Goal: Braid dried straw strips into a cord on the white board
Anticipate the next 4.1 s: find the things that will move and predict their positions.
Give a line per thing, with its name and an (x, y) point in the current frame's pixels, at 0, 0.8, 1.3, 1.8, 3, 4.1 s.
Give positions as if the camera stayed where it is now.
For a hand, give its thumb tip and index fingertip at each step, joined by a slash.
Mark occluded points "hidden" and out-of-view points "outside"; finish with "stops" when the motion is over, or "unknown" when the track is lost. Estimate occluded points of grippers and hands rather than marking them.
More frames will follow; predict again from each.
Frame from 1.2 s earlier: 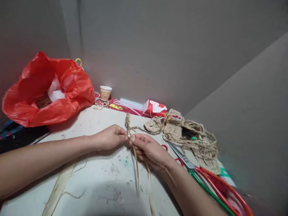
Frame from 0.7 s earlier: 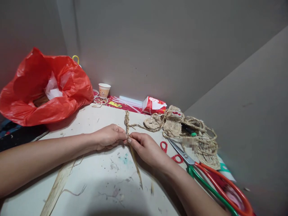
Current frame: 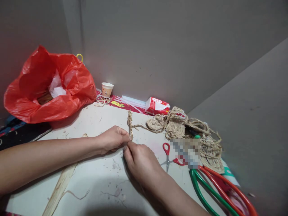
left hand: (134, 140)/(127, 144) (140, 139)/(132, 146) (133, 136)/(129, 141) (125, 148)/(126, 148) (105, 109)/(106, 111) (133, 135)/(129, 139)
right hand: (127, 150)/(126, 158) (130, 133)/(134, 147) (133, 134)/(140, 145) (127, 139)/(138, 150) (132, 131)/(131, 139) (131, 134)/(133, 142)

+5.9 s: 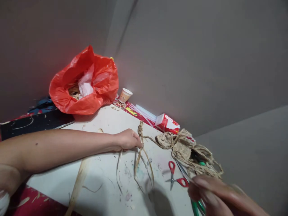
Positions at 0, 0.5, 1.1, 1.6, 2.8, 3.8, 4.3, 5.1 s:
braided straw cord: (141, 139) (142, 139) (143, 138) (144, 138) (146, 137) (148, 138) stops
thin dried straw strip: (129, 188) (176, 185) (160, 183) (156, 166) (160, 170) hidden hidden hidden
left hand: (145, 147)/(140, 147) (146, 146)/(140, 147) (147, 145)/(141, 147) (147, 145)/(142, 147) (150, 148)/(143, 148) (149, 146)/(144, 146) (151, 146)/(146, 147) (145, 147)/(145, 154)

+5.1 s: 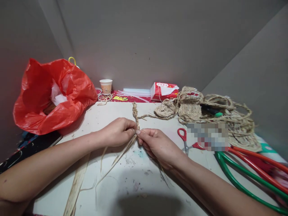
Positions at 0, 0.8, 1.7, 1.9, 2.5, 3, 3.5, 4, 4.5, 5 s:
braided straw cord: (136, 121) (138, 123) (134, 124) (134, 124) (134, 127) (133, 125) (133, 122) (134, 123) (135, 124) (136, 122)
left hand: (134, 132)/(138, 139) (137, 139)/(139, 141) (137, 136)/(135, 143) (139, 137)/(134, 142) (136, 139)/(135, 145) (142, 137)/(136, 142) (143, 137)/(136, 142) (136, 140)/(138, 145) (139, 150)/(142, 149) (139, 136)/(137, 143)
right hand: (135, 130)/(141, 143) (136, 134)/(147, 144) (137, 138)/(140, 146) (138, 138)/(140, 146) (136, 143)/(142, 153) (131, 166)/(138, 177) (135, 131)/(142, 144) (135, 134)/(146, 146) (134, 136)/(142, 149) (136, 135)/(140, 144)

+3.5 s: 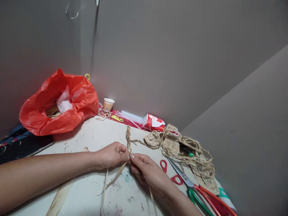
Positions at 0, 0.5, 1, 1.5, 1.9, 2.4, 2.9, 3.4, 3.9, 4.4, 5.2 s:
braided straw cord: (129, 144) (130, 145) (130, 146) (132, 144) (131, 145) (131, 145) (132, 146) (134, 144) (137, 144) (135, 148) (137, 149)
wide dried straw strip: (62, 194) (62, 194) (62, 194) (62, 194) (62, 194) (62, 194) (62, 194) (62, 194) (62, 194) (62, 194) (81, 194)
left hand: (136, 160)/(128, 163) (129, 161)/(130, 167) (129, 172)/(132, 171) (132, 158)/(129, 165) (129, 159)/(129, 167) (132, 160)/(128, 164) (137, 160)/(127, 163) (140, 158)/(129, 162) (136, 160)/(130, 163) (89, 141)/(81, 145) (108, 147)/(105, 144)
right hand: (129, 152)/(132, 167) (129, 155)/(136, 169) (128, 157)/(133, 172) (131, 157)/(131, 166) (130, 163)/(131, 171) (134, 162)/(138, 173) (128, 175)/(133, 188) (139, 148)/(137, 160) (133, 155)/(142, 169) (132, 155)/(143, 168) (132, 155)/(142, 166)

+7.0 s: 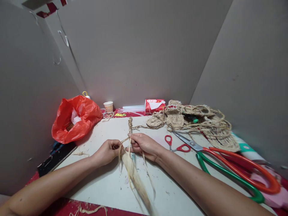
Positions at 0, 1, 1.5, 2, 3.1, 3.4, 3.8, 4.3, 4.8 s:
braided straw cord: (130, 130) (129, 131) (128, 130) (127, 131) (125, 134) stops
wide dried straw strip: (136, 179) (138, 178) (136, 176) (129, 170) stops
thin dried straw strip: hidden (97, 157) (117, 153) (121, 154) (110, 162) hidden hidden hidden hidden
left hand: (128, 151)/(122, 154) (97, 136)/(97, 133) (122, 138)/(120, 137) (129, 140)/(128, 140) (123, 142)/(122, 145) (123, 144)/(125, 148) (128, 150)/(130, 146) (122, 143)/(125, 137) (126, 148)/(130, 152)
right hand: (126, 133)/(134, 141) (126, 135)/(134, 142) (126, 134)/(132, 142) (126, 136)/(132, 144) (125, 141)/(135, 150) (124, 140)/(130, 149) (124, 142)/(134, 150) stops

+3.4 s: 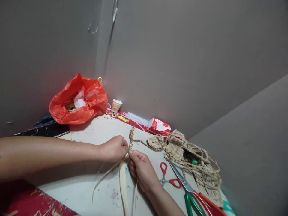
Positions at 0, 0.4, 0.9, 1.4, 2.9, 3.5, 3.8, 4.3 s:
left hand: (126, 152)/(126, 157) (128, 161)/(130, 157) (126, 152)/(129, 145) (126, 157)/(128, 164) (130, 157)/(127, 162) (133, 157)/(130, 162) (134, 153)/(129, 156) (129, 159)/(126, 164)
right hand: (128, 149)/(130, 160) (128, 151)/(135, 164) (127, 153)/(134, 163) (127, 153)/(134, 164) (133, 158)/(135, 167) (124, 172)/(124, 182) (140, 149)/(140, 162) (129, 152)/(134, 165)

